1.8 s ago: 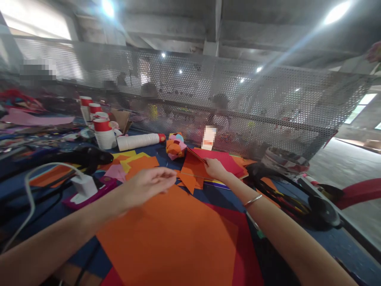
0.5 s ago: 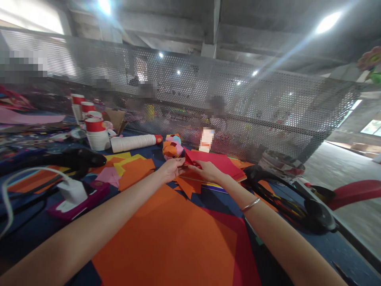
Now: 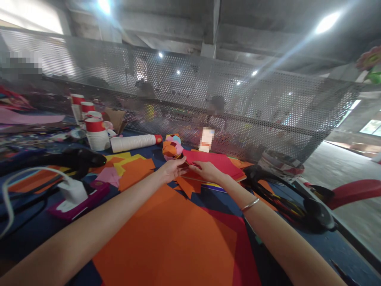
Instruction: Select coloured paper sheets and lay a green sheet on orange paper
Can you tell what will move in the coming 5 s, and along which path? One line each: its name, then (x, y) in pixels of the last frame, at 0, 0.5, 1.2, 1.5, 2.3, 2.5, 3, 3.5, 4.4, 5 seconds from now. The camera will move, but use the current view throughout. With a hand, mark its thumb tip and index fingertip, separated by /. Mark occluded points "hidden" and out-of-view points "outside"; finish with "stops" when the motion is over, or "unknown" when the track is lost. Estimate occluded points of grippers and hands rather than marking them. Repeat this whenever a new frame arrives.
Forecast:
left hand: (187, 155)/(189, 157) (187, 156)/(190, 157) (184, 156)/(183, 154) (194, 158)/(193, 158) (193, 160)/(194, 160) (193, 160)/(194, 161) (191, 161)/(192, 161) stops

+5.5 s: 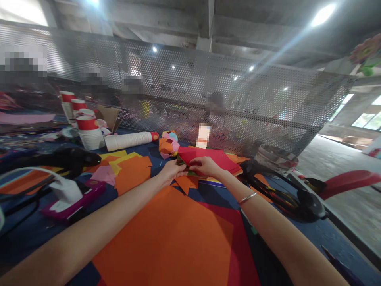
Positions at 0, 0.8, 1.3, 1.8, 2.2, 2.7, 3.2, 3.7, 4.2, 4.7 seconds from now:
green paper sheet: hidden hidden hidden hidden hidden hidden hidden hidden (184, 166) (192, 168)
right hand: (188, 168)/(188, 164) (188, 168)/(188, 162) (189, 167)/(189, 159) (188, 172)/(188, 165) (190, 170)/(189, 165) (190, 169)/(189, 165) (190, 170)/(190, 165) (190, 169)/(189, 165) (190, 169)/(190, 163) (198, 167)/(200, 163)

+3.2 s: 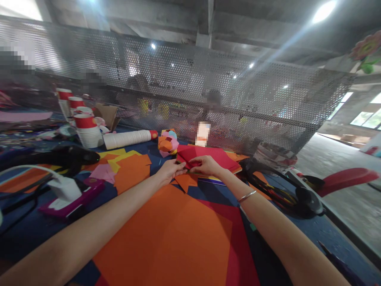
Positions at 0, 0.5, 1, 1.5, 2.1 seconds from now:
green paper sheet: hidden hidden (184, 164) (192, 165) (190, 173)
left hand: (187, 157)/(188, 158) (186, 157)/(188, 158) (186, 157)/(187, 158) (189, 157)/(190, 159) (170, 176)/(169, 176)
right hand: (190, 168)/(189, 163) (190, 167)/(189, 163) (190, 167)/(190, 161) (198, 165)/(199, 161) (201, 159)/(203, 155)

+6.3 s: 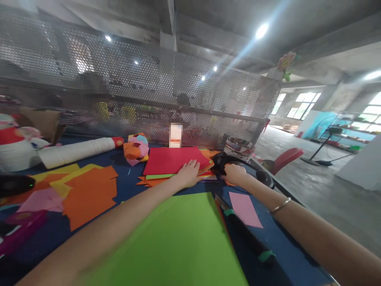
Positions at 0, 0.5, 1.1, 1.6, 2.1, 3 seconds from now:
bunch of orange paper scraps: (150, 182) (150, 182) (150, 182) (150, 182) (163, 181) (178, 169)
black headset with yellow cable: (243, 169) (243, 167) (248, 173) (247, 176) stops
left hand: (202, 177)/(201, 167) (202, 179)/(204, 170) (183, 174)/(185, 166) (158, 179)/(157, 173) (162, 189)/(161, 180) (175, 173)/(173, 168)
right hand: (222, 175)/(225, 170) (229, 175)/(231, 170) (219, 174)/(220, 168) (171, 171)/(172, 173) (170, 162)/(169, 165) (199, 188)/(198, 185)

